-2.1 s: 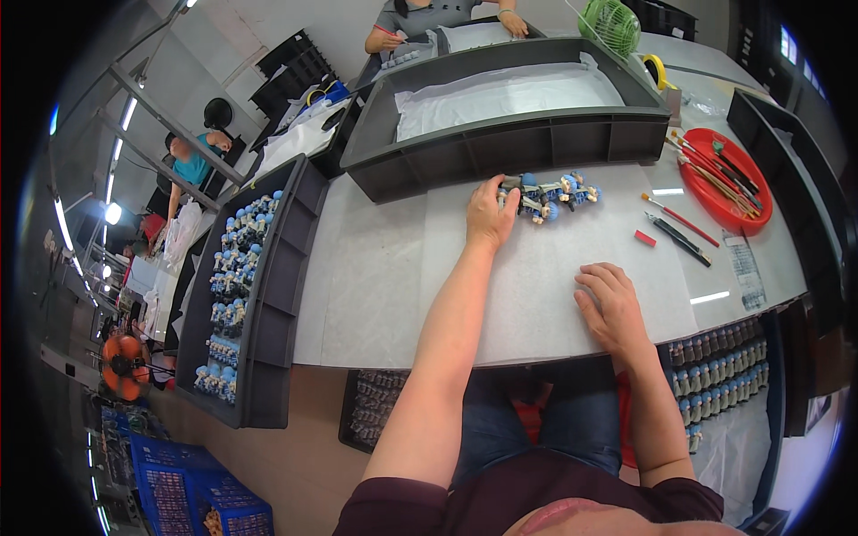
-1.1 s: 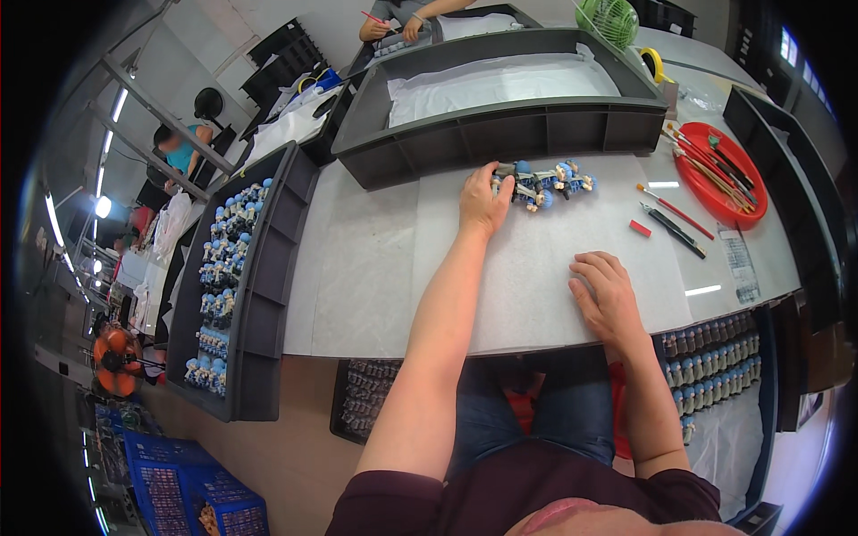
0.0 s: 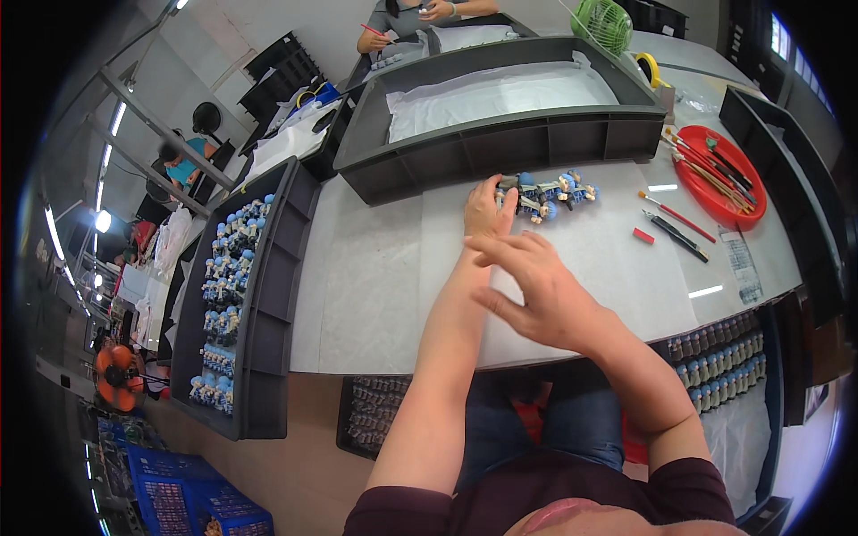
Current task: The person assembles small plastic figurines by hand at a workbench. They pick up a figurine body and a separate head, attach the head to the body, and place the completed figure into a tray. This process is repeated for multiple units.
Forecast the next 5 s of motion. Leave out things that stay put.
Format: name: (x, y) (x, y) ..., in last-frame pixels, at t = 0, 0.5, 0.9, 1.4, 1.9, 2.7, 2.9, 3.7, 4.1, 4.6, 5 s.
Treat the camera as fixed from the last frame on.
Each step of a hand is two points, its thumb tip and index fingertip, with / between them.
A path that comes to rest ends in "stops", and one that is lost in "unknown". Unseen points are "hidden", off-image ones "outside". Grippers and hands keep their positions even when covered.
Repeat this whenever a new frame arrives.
blue-haired figurine: hidden hidden hidden hidden hidden hidden hidden (503, 199) (503, 199) (512, 201) (502, 242)
left hand: (513, 191)/(500, 179) (524, 197)/(505, 180) (525, 196)/(508, 180) (525, 194)/(509, 183) (526, 196)/(510, 185) (524, 195)/(509, 185) (525, 195)/(510, 183) (519, 196)/(505, 178) (511, 206)/(506, 190) (518, 212)/(513, 194) (489, 225)/(490, 216)
right hand: (483, 295)/(475, 239) (565, 305)/(568, 280) (567, 298)/(569, 281) (569, 295)/(569, 282) (598, 280)/(608, 246) (552, 315)/(554, 283) (514, 346)/(511, 313) (646, 322)/(637, 287) (653, 341)/(642, 308) (657, 333)/(643, 304) (628, 289)/(623, 264)

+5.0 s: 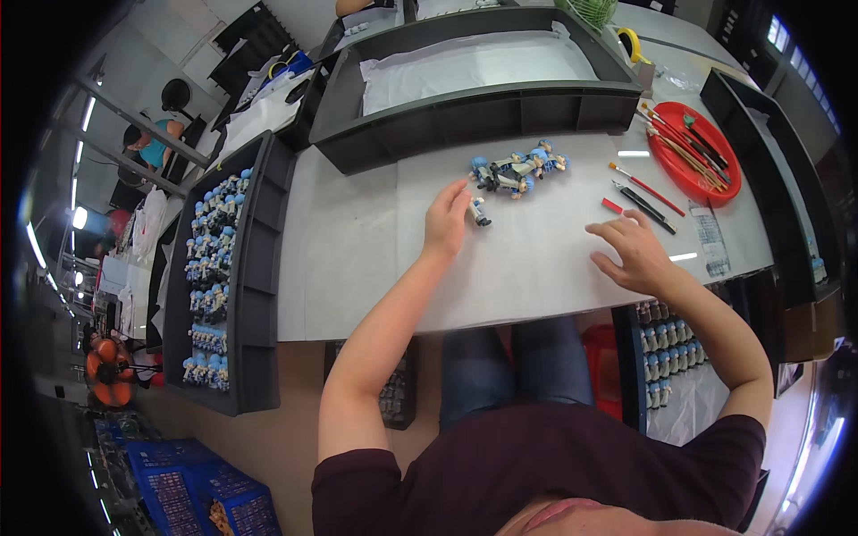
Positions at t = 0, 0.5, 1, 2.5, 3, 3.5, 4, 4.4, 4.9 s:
blue-haired figurine: (477, 210) (472, 219) (491, 250) (500, 252) (503, 253) (510, 259) (510, 259) (516, 261) (728, 298)
left hand: (465, 195)/(465, 185) (436, 241)/(441, 231) (470, 235)/(487, 225) (483, 254)/(487, 224) (484, 254)/(489, 224) (484, 249)/(498, 235) (486, 244)/(498, 242) (492, 247)/(496, 247) (520, 268)/(521, 264)
right hand: (598, 259)/(593, 235) (478, 236)/(483, 217) (518, 255)/(506, 251) (516, 272)/(525, 241) (515, 277)/(526, 244) (536, 253)/(525, 259) (544, 246)/(526, 277) (525, 280)/(531, 257) (721, 315)/(727, 310)

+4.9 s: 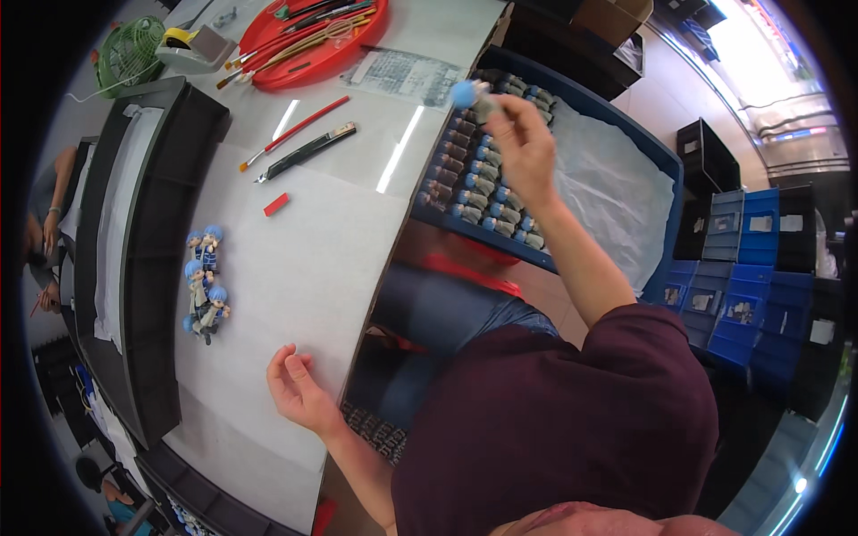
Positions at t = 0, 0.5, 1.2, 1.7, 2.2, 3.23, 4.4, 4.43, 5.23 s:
blue-haired figurine: (477, 100) (552, 200) hidden hidden hidden hidden hidden hidden hidden
blue-haired figurine: (210, 312) (210, 312) (210, 312) (211, 352) (264, 385) (265, 382) (260, 379) (260, 379) (272, 382)
left hand: (288, 359)/(287, 349) (287, 355)/(286, 347) (301, 347)/(296, 339) (264, 401)/(249, 390) (249, 396)/(244, 376) (252, 397)/(245, 375) (262, 395)/(234, 383) (261, 395)/(234, 384) (274, 394)/(254, 385)
right hand: (490, 122)/(491, 109) (558, 207)/(561, 201) (305, 257)/(281, 255) (220, 349)/(193, 341) (280, 385)/(265, 370) (283, 376)/(263, 360) (284, 375)/(258, 350) (284, 375)/(258, 350) (273, 350)/(248, 330)

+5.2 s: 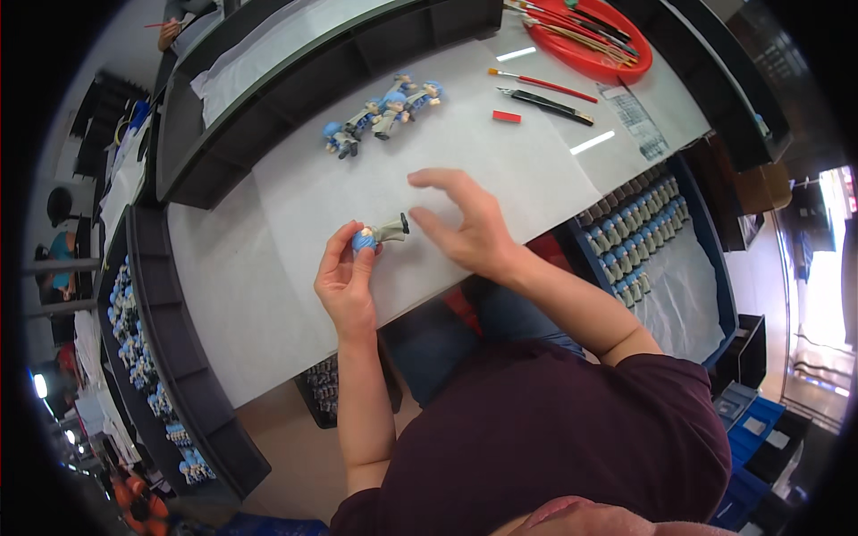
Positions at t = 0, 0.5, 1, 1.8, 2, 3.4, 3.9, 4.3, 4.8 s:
small red eraser block: (507, 117) (502, 114) (426, 191) (429, 169) stops
blue-haired figurine: (381, 234) (389, 229) (397, 224) (398, 225) (392, 231) hidden hidden hidden hidden
left hand: (369, 247)/(357, 224) (391, 240)/(377, 218) (402, 238)/(383, 214) (404, 239)/(387, 216) (399, 243)/(378, 217) (389, 242)/(384, 224) (355, 159)/(340, 144) (333, 127)/(330, 128) (328, 122)/(329, 127)
right hand: (424, 207)/(425, 172) (512, 111)/(508, 96) (430, 195)/(421, 187) (431, 161)/(428, 150) (405, 199)/(394, 175) (659, 209)/(671, 195) (408, 74)/(418, 50) (411, 86)/(417, 69) (412, 82)/(418, 65)

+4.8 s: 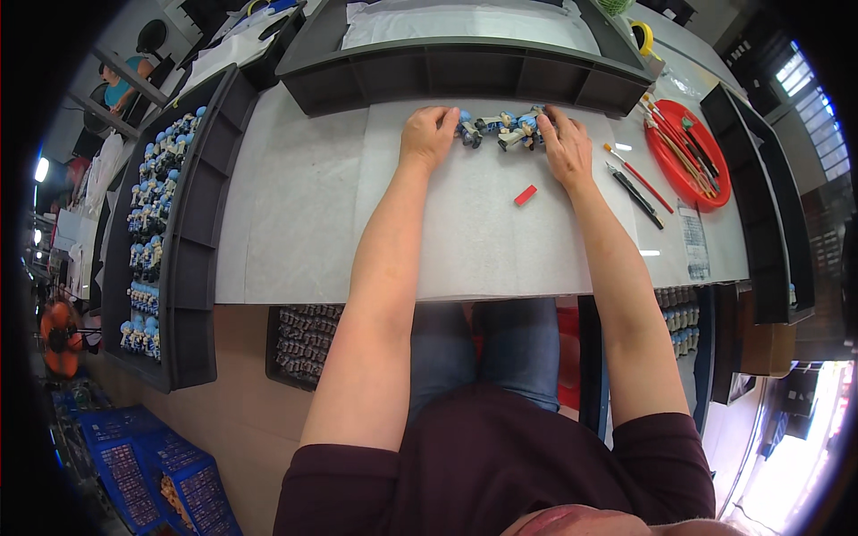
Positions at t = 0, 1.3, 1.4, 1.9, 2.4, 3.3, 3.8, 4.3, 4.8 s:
blue-haired figurine: (468, 129) (468, 129) (468, 129) (468, 129) (452, 143) (419, 175) (441, 223) (443, 227) (453, 225)
left hand: (457, 110)/(451, 115) (460, 112)/(455, 119) (462, 112)/(456, 120) (477, 111)/(467, 104) (474, 117)/(465, 123) (412, 166)/(426, 149) (421, 196)/(441, 192) (428, 201)/(442, 197) (441, 222)/(439, 191)
right hand: (541, 119)/(549, 108) (548, 118)/(553, 108) (551, 117)/(555, 107) (573, 104)/(567, 107) (500, 110)/(503, 114) (469, 222)/(472, 190) (463, 236)/(457, 219) (469, 238)/(463, 216) (460, 257)/(494, 203)

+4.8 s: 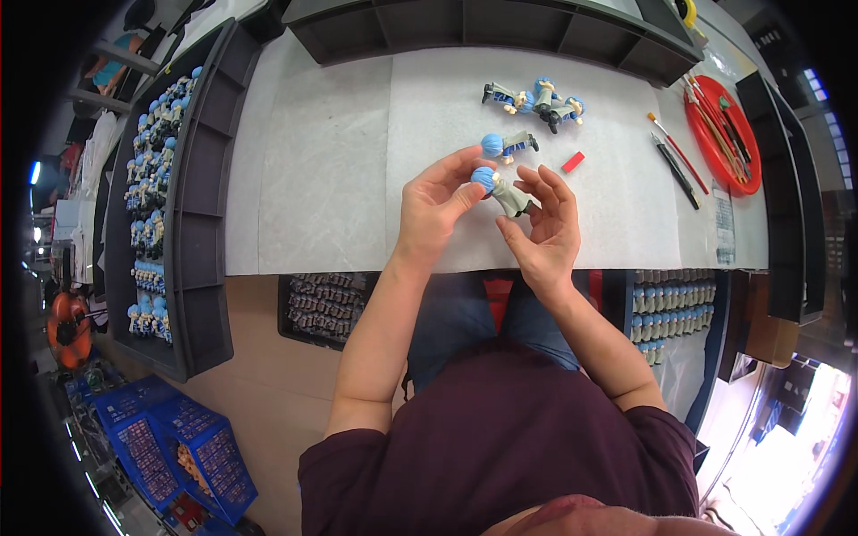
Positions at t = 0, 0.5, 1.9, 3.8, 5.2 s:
small red eraser block: (572, 162) (572, 162) (589, 179) (552, 165) (552, 165)
blue-haired figurine: (500, 190) (506, 194) (518, 206) hidden hidden
blue-haired figurine: (509, 145) (509, 145) (509, 145) (509, 145) (489, 191)
left hand: (484, 185)/(480, 150) (478, 195)/(478, 157) (515, 225)/(511, 194) (476, 217)/(486, 197) (467, 178)/(480, 162)
right hand: (501, 223)/(541, 168) (495, 220)/(513, 182) (595, 183)/(585, 166) (661, 350)/(670, 356) (495, 224)/(498, 192)

